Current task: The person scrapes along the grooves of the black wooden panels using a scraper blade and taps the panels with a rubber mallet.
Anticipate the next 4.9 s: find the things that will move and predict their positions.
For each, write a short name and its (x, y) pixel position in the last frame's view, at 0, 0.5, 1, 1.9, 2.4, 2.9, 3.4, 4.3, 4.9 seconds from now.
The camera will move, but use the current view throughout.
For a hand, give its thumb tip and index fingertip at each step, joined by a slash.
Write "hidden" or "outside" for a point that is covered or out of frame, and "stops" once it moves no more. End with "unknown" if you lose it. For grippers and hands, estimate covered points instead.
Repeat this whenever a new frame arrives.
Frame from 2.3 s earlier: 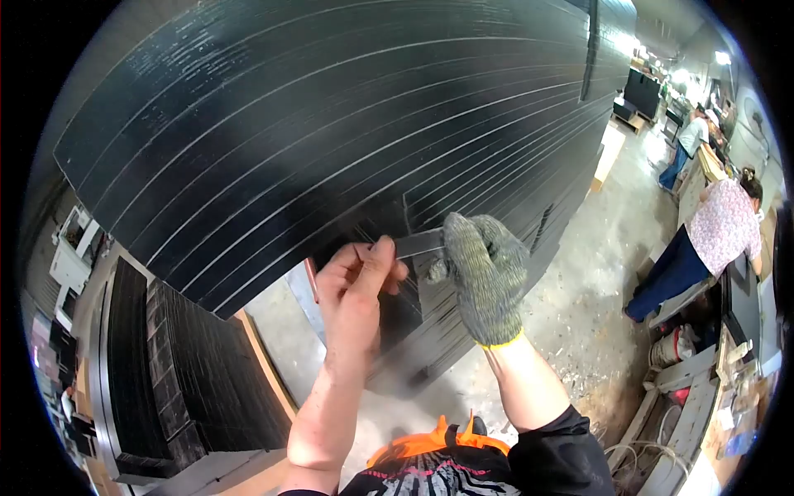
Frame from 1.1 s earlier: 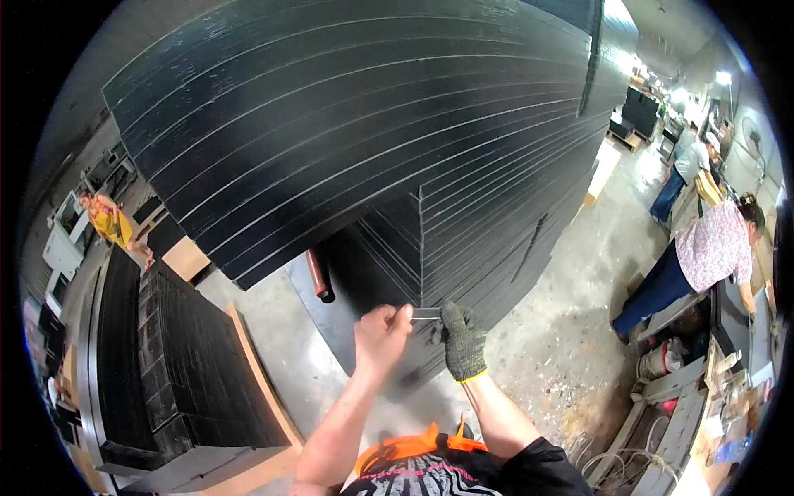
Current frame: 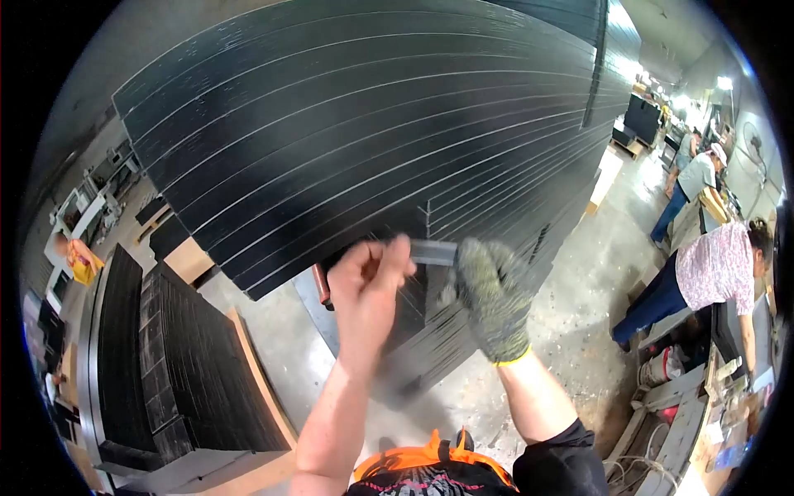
flat metal scraper blade: (433, 253) (429, 292) (410, 287) (422, 234) (418, 256) hidden hidden (443, 348) (424, 326)
left hand: (402, 240)/(406, 261) (408, 286)/(406, 307) (392, 269)/(392, 287) (392, 219)/(398, 239) (399, 243)/(400, 267) (429, 329)/(422, 353) (475, 308)/(410, 262) (363, 317)/(354, 303) (353, 318)/(346, 307)
right hand: (468, 245)/(457, 278) (451, 281)/(446, 304) (433, 287)/(425, 312) (444, 237)/(438, 257) (433, 269)/(433, 286) (436, 363)/(440, 336) (493, 372)/(501, 358) (457, 370)/(449, 350) (448, 337)/(445, 327)

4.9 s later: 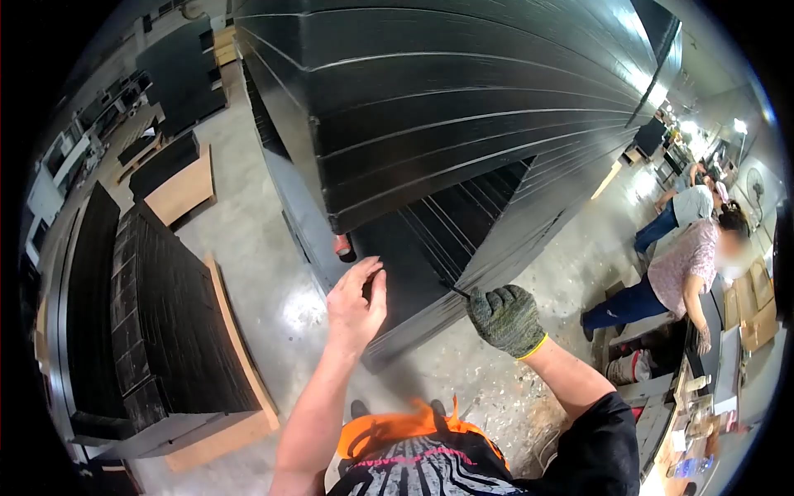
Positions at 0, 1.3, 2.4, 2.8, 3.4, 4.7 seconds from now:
flat metal scraper blade: (457, 290) hidden (470, 377) (486, 400) (466, 428) hidden
left hand: (380, 274)/(374, 260) (381, 275)/(376, 263) (392, 288)/(387, 272) (368, 250)/(363, 221) (350, 228)/(352, 204) (353, 187)/(355, 182)
right hand: (479, 304)/(480, 293) (522, 256)/(509, 234) (471, 395)/(476, 390) (483, 413)/(486, 409) (454, 439)/(451, 432) (480, 284)/(486, 272)

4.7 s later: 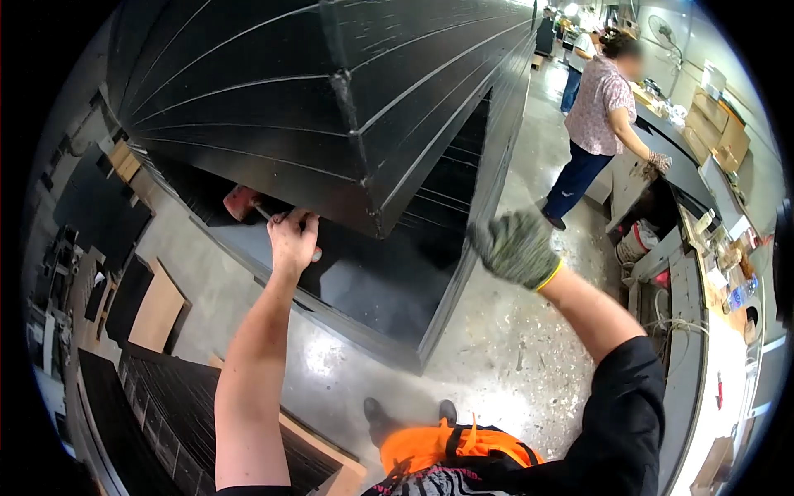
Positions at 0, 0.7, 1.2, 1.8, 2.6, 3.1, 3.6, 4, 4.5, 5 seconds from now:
flat metal scraper blade: hidden hidden hidden (482, 268) (471, 247) (469, 252) (483, 244) (481, 239) (510, 238) hidden
left hand: (313, 215)/(312, 210) (314, 218)/(308, 205) (317, 223)/(311, 207) (318, 218)/(316, 214) (325, 219)/(316, 214) (321, 221)/(319, 220) (321, 220)/(318, 218) (320, 221)/(320, 220) (326, 222)/(319, 222) (296, 227)/(274, 203)
right hand: (482, 236)/(482, 223) (482, 231)/(471, 217) (510, 152)/(499, 131) (479, 283)/(482, 271) (467, 263)/(471, 259) (461, 261)/(451, 259) (469, 237)/(463, 243) (468, 233)/(465, 235) (483, 252)/(503, 235) (408, 276)/(418, 246)

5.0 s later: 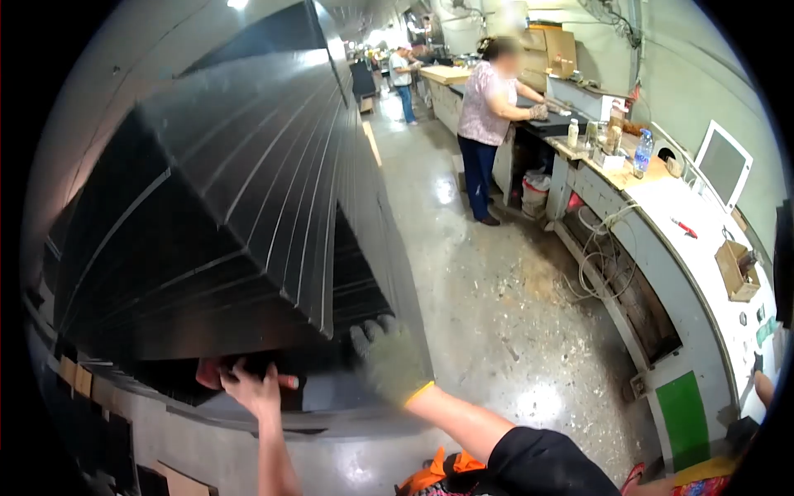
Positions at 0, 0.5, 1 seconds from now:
red rubber mallet: (223, 374) (251, 396) (458, 330)
left hand: (265, 368)/(237, 359) (298, 419)/(289, 413) (397, 388)/(391, 371)
right hand: (366, 352)/(358, 328) (374, 364)/(375, 340) (432, 359)/(425, 353)

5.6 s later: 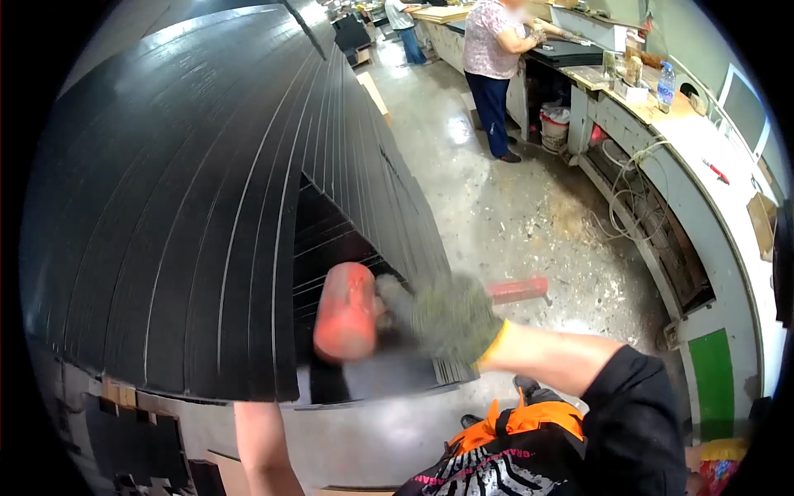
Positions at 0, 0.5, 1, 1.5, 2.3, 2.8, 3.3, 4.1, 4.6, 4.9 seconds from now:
red rubber mallet: (378, 308) (367, 368) (377, 300) (338, 306) (323, 264) (348, 308) (404, 196) (417, 226) (433, 250) (435, 245)
right hand: (403, 318)/(399, 293) (386, 373)/(378, 346) (396, 307)/(394, 288) (369, 313)/(366, 285) (354, 290)/(343, 261) (386, 310)/(381, 277) (418, 232)/(419, 226) (430, 258)/(429, 233) (440, 277)/(437, 261) (441, 273)/(440, 259)

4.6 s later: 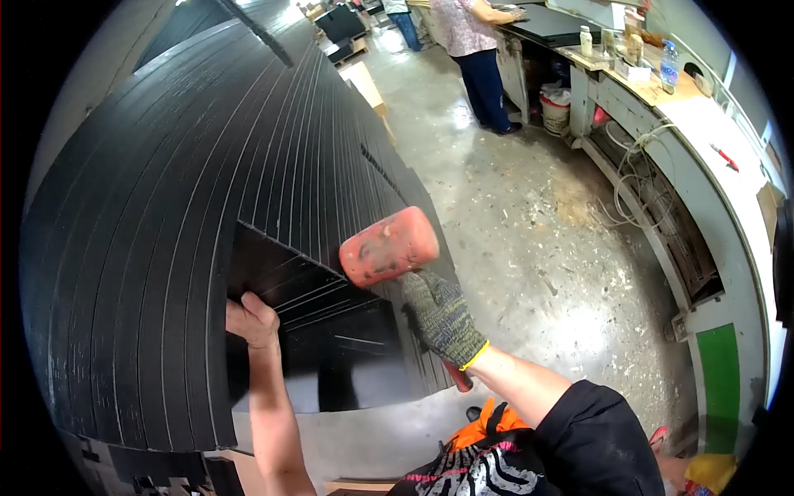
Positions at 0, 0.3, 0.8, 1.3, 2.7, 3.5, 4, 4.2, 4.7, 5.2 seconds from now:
red rubber mallet: (401, 270) (400, 266) (411, 276) (444, 272) (415, 248) (337, 357) (344, 384) (360, 337) (353, 400) (460, 362)
left hand: (248, 292)/(204, 276) (248, 292)/(198, 280) (246, 292)/(203, 276) (248, 292)/(200, 278) (246, 287)/(209, 269) (246, 297)/(216, 274) (242, 297)/(216, 272) (239, 295)/(212, 272) (239, 299)/(213, 276) (244, 307)/(218, 288)
right hand: (409, 298)/(406, 281) (407, 296)/(405, 282) (418, 284)/(415, 288) (441, 290)/(433, 283) (399, 295)/(393, 276) (365, 368)/(340, 338) (371, 385)/(352, 362) (380, 359)/(365, 333) (372, 383)/(355, 356) (455, 383)/(453, 375)

